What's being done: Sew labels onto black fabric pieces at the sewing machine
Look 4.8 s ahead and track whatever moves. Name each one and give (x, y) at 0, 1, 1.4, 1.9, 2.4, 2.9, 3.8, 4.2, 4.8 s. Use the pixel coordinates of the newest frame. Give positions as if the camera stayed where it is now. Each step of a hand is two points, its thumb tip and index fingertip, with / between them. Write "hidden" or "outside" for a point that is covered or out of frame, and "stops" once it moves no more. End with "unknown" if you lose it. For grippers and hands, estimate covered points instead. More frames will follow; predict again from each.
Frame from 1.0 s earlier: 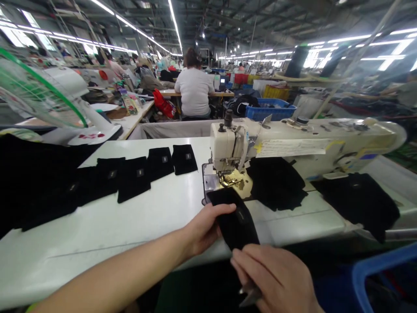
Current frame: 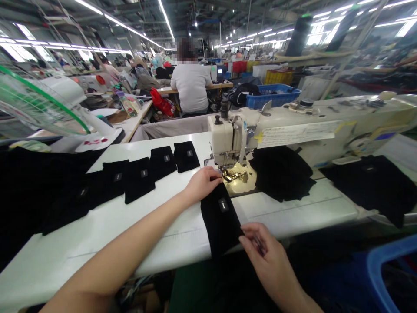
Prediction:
black fabric piece with label: (220, 217) (220, 212) (219, 211) (219, 198) (218, 194) (215, 177) (206, 158) (205, 160) (201, 179)
metal thread snips: (259, 243) (249, 246) (247, 245) (247, 255) (243, 237) (234, 207) (237, 203) (242, 208) (243, 210)
left hand: (221, 180)/(221, 182) (221, 179)/(223, 181) (221, 178)/(224, 180) (228, 220)/(234, 218) (230, 236)/(237, 226) (225, 208)/(230, 204) (220, 180)/(224, 178) (218, 179)/(222, 175) (196, 169)/(191, 170)
right hand: (243, 236)/(239, 232) (246, 236)/(236, 234) (248, 236)/(235, 235) (255, 246)/(234, 231) (252, 235)/(232, 221) (240, 205)/(227, 199) (242, 201)/(231, 194) (250, 209)/(237, 201) (249, 209)/(237, 203)

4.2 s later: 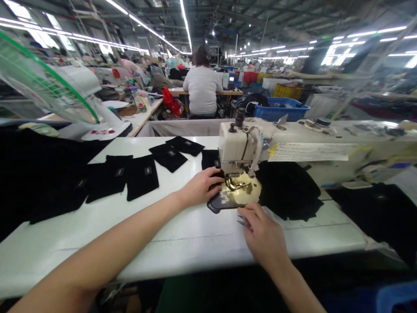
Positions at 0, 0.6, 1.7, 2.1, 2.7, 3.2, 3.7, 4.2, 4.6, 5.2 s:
black fabric piece with label: (185, 146) (185, 146) (162, 147) (162, 157) stops
black fabric piece with label: (211, 165) (205, 183) (186, 144) (185, 150) stops
black fabric piece with label: hidden hidden hidden (286, 186) (284, 233) (241, 248) (237, 235) (230, 232) (225, 226) (222, 225)
metal thread snips: (244, 220) (245, 222) (307, 214) (314, 189) (358, 231) (299, 235) (295, 239) (292, 251) (269, 261) (256, 280)
left hand: (222, 186)/(226, 182) (200, 173)/(195, 173) (186, 155)/(183, 149) (197, 170)/(198, 161) (265, 219)/(271, 211) (261, 254)/(252, 249) (219, 208)/(215, 202) (218, 192)/(215, 191) (226, 187)/(226, 187) (225, 190)/(227, 191)
right hand: (252, 222)/(239, 212) (252, 222)/(239, 214) (297, 205)/(289, 196) (308, 184)/(303, 185) (322, 214)/(314, 209) (267, 230)/(265, 225) (276, 238)/(278, 240) (268, 246)/(265, 251) (249, 251)/(247, 246) (255, 261)/(238, 250)

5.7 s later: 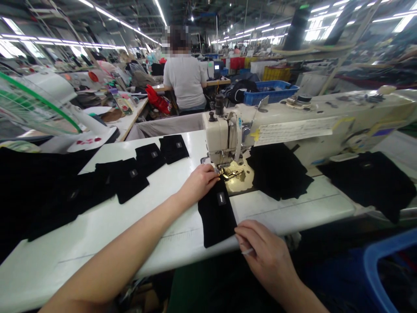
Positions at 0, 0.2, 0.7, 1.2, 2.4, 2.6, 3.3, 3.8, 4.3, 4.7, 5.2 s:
black fabric piece with label: (217, 212) (217, 212) (216, 210) (216, 203) (210, 176) (209, 174) (203, 160) (203, 157) (203, 161) (193, 145) (176, 148)
black fabric piece with label: hidden hidden hidden hidden hidden hidden hidden hidden hidden (274, 170) (290, 163)
metal thread snips: (248, 251) (248, 251) (243, 244) (246, 251) (232, 207) (231, 200) (229, 198) (259, 205) (299, 175) (304, 173) (342, 180)
left hand: (219, 178)/(220, 180) (219, 178)/(220, 179) (217, 177)/(220, 177) (228, 216)/(232, 205) (223, 201)/(226, 199) (223, 204)/(226, 201) (217, 182)/(222, 180) (215, 177)/(221, 177) (197, 160)/(189, 160) (186, 142)/(184, 140) (224, 180)/(225, 171)
right hand: (244, 236)/(234, 234) (243, 236)/(234, 234) (243, 233)/(234, 233) (245, 238)/(234, 231) (234, 205)/(227, 202) (231, 199)/(226, 197) (233, 196)/(226, 191) (256, 197)/(245, 190) (288, 175)/(292, 172) (297, 171)/(293, 170) (330, 171)/(322, 170)

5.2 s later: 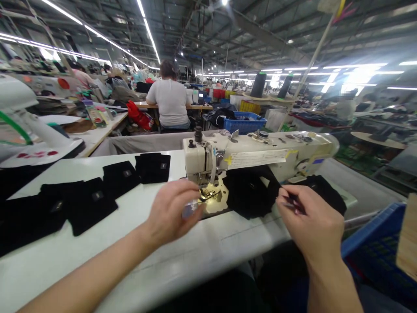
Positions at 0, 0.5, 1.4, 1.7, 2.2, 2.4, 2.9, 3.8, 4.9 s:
black fabric piece with label: (257, 187) (219, 233) (210, 268) (206, 236) (191, 253) (194, 247) (193, 242) (192, 236) (191, 220)
metal thread snips: (293, 202) (278, 237) (252, 256) (245, 253) (234, 273) (232, 278) (225, 286) (217, 275) (215, 272)
left hand: (202, 203)/(203, 195) (226, 208)/(224, 206) (219, 272)/(224, 246) (207, 217)/(205, 212) (199, 207)/(193, 208) (198, 199)/(196, 204) (196, 202)/(198, 205) (196, 199)/(197, 200) (201, 267)/(209, 255)
right hand: (284, 194)/(279, 193) (254, 230)/(248, 210) (230, 250)/(225, 244) (224, 256)/(221, 249) (213, 277)/(212, 286) (215, 270)/(209, 259) (223, 268)/(205, 262) (219, 262)/(208, 266) (221, 266)/(207, 256)

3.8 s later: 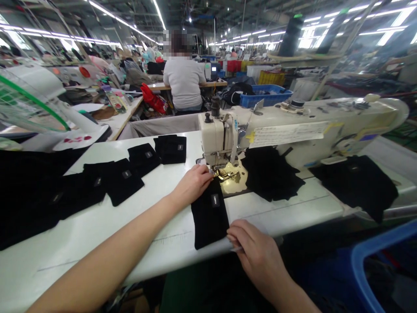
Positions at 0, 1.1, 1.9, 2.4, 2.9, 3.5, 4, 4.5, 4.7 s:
black fabric piece with label: (210, 212) (209, 197) (203, 172) (196, 158) (196, 158) (195, 158) (197, 183) (198, 185) (198, 187)
metal thread snips: (236, 248) (234, 244) (221, 200) (225, 198) (229, 205) (234, 201) (234, 204) (219, 216) (219, 218)
left hand: (213, 178)/(213, 179) (220, 240)/(227, 230) (214, 199)/(219, 195) (211, 182)/(215, 179) (209, 181)/(215, 177) (208, 180)/(214, 172) (200, 210)/(212, 199) (193, 176)/(185, 173) (195, 173)/(187, 172)
right hand: (237, 237)/(227, 239) (239, 240)/(225, 230) (225, 197)/(220, 195) (227, 196)/(222, 193) (233, 204)/(225, 196) (235, 200)/(230, 198) (235, 201)/(230, 199) (222, 217)/(212, 205) (222, 217)/(212, 208)

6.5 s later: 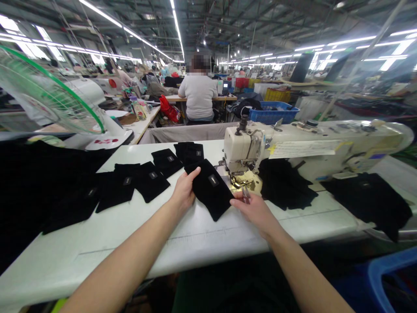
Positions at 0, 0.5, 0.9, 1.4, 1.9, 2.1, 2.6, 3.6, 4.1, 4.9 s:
black fabric piece with label: (211, 189) (228, 197) (234, 197) (233, 196) (233, 198) (233, 198) (192, 143) (200, 152) stops
black fabric piece with label: hidden hidden hidden hidden hidden hidden hidden hidden (281, 226) (236, 213)
metal thread snips: (246, 196) (275, 190) (280, 191) (279, 190) (275, 191) (273, 191) (262, 211) (304, 204) (332, 199) (283, 221)
left hand: (202, 170)/(201, 167) (214, 176)/(212, 177) (216, 179)/(213, 176) (216, 178)/(213, 176) (216, 177)/(217, 180) (218, 202)/(219, 197) (197, 135)/(195, 133) (267, 214)/(268, 189) (271, 230)/(267, 229) (227, 181)/(223, 186)
right hand: (230, 201)/(232, 198) (257, 189)/(256, 190) (264, 187)/(263, 193) (265, 185)/(263, 193) (258, 188)/(258, 191) (257, 189)/(256, 193) (246, 206)/(243, 205) unknown

